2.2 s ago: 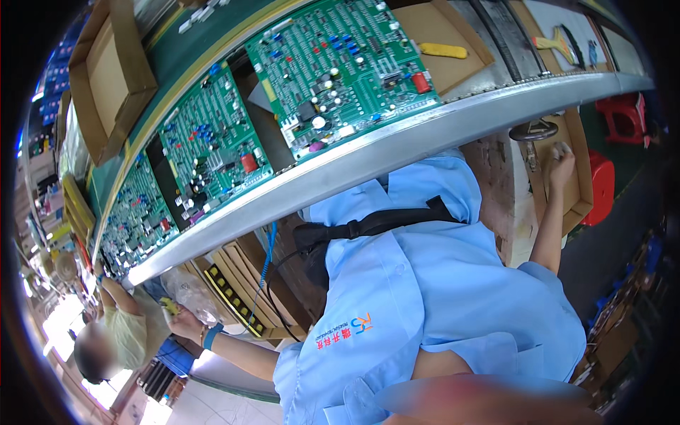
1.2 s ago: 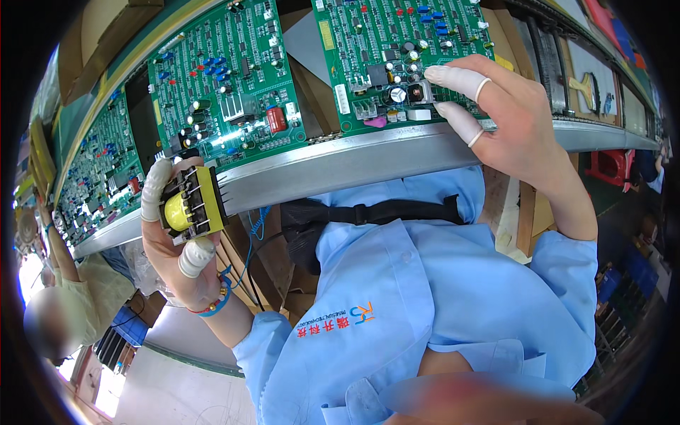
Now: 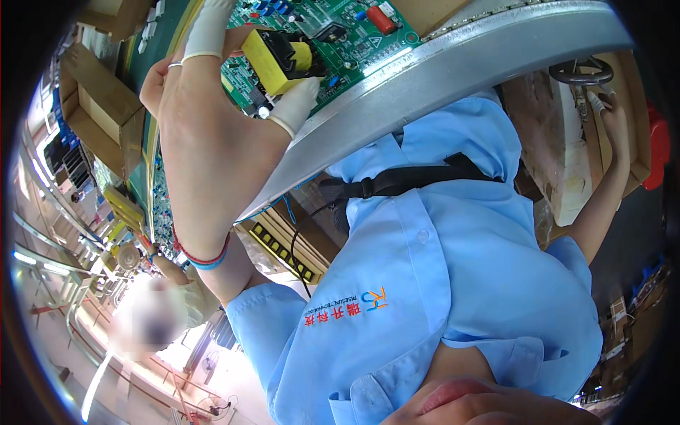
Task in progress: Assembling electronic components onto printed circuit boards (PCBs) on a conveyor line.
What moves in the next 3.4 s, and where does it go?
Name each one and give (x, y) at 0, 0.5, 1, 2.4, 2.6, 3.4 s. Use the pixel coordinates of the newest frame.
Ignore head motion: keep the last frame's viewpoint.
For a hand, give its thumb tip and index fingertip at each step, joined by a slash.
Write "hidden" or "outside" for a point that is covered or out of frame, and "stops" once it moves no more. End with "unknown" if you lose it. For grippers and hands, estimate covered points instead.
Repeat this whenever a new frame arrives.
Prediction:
yellow and black transformer: (283, 58) (289, 58) (279, 56) (345, 25) stops
yellow and black transformer: hidden hidden hidden (268, 263) (269, 243) (241, 264)
left hand: (292, 91)/outside (294, 94)/(245, 35) (302, 69)/(250, 3) (263, 251)/(256, 253) (270, 226)/(264, 232) (238, 262)/(235, 260)
right hand: (597, 94)/(599, 83) (592, 97)/(587, 87) (600, 129)/(597, 122) unknown

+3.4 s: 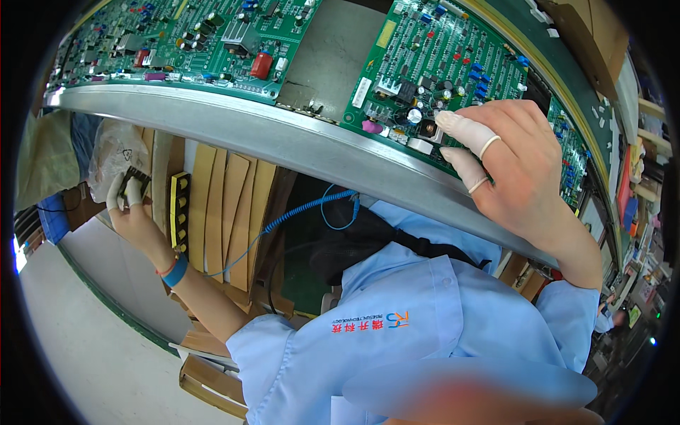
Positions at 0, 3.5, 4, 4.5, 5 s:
green circuit board: (441, 80) (441, 80) (441, 80) (461, 91) (518, 118)
yellow and black transformer: (132, 186) hidden (462, 130) (504, 149) (525, 174)
left hand: (133, 181)/(127, 173) (427, 102)/(443, 81) (425, 129)/(480, 83) (445, 157)/(505, 111) (501, 183)/(550, 152)
right hand: (455, 153)/(452, 124) (566, 236)/(583, 211) (562, 227)/(576, 204) (518, 253)/(535, 238) (473, 260)/(477, 240)

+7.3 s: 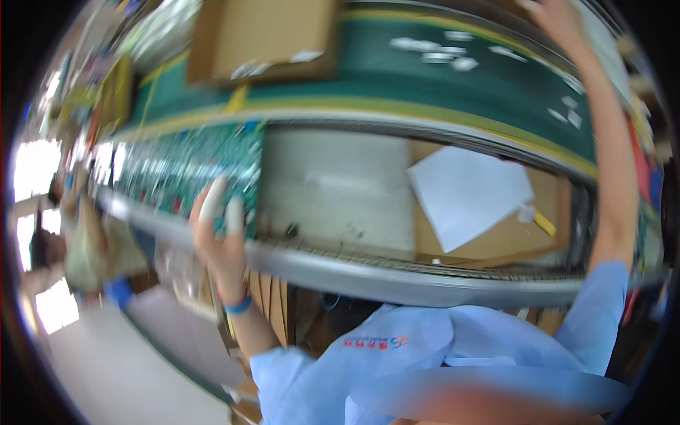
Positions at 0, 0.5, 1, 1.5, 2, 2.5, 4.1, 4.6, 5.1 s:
green circuit board: (218, 175) (242, 158) (273, 163) (448, 203) (486, 210) stops
white plastic connector: hidden hidden hidden (458, 51) (446, 57) hidden (426, 234) (421, 235) (429, 244)
left hand: (233, 201)/(223, 180) (188, 160)/(185, 144) (221, 143)/(216, 125) (384, 194)/(402, 152) (446, 55)/(441, 49) (505, 46)/(498, 42) (414, 229)/(400, 225) (416, 234)/(399, 230) (270, 45)/(263, 43)
right hand: (528, 2)/outside (563, 65)/(560, 43) (593, 129)/(593, 111) (558, 91)/(557, 78) (532, 72)/(530, 61) (541, 109)/(544, 104) unknown

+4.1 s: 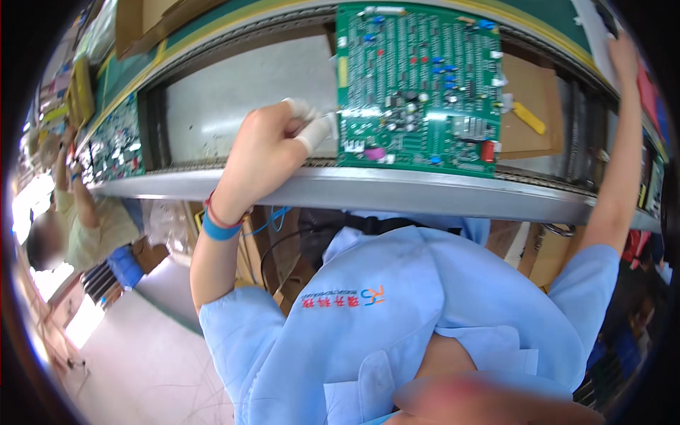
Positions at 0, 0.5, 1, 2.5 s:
white plastic connector: (333, 125) (335, 130) (346, 139) (346, 139)
left hand: (320, 124)/(312, 126) (331, 131)/(316, 132) (171, 14)/(169, 14) outside

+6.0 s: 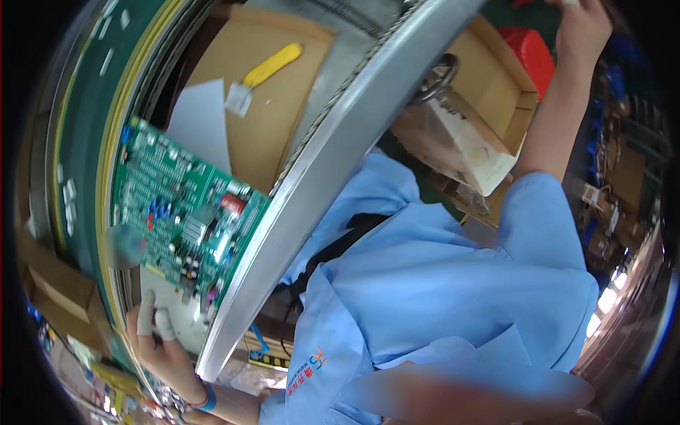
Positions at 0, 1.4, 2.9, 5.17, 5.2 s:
left hand: (159, 309)/(148, 295) (166, 313)/(153, 310) (203, 309)/(190, 307) (258, 350)/(252, 353) (257, 349)/(250, 351)
right hand: outside (73, 181)/(69, 168) (219, 265)/(187, 275) (198, 274)/(186, 275) (202, 276)/(190, 278)

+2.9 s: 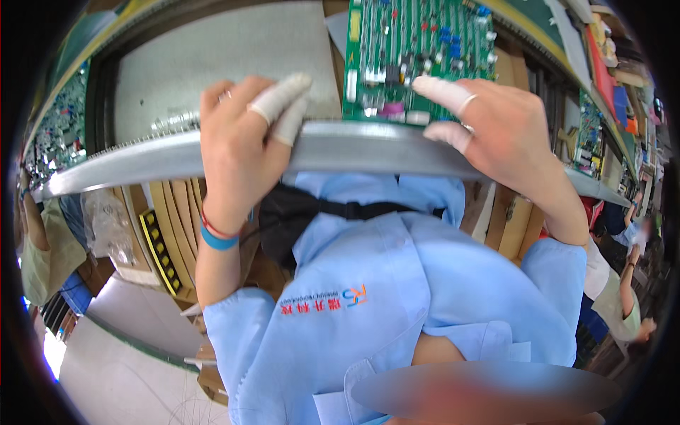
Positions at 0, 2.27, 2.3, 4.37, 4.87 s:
yellow and black transformer: hidden (145, 216) (146, 215) (461, 87) (427, 79)
left hand: (297, 103)/(304, 80) (148, 223)/(140, 219) (149, 220)/(141, 216) (427, 103)/(477, 52) (381, 88)/(448, 23)
right hand: (441, 114)/(431, 79) (444, 94)/(435, 78) (440, 99)/(432, 83) unknown

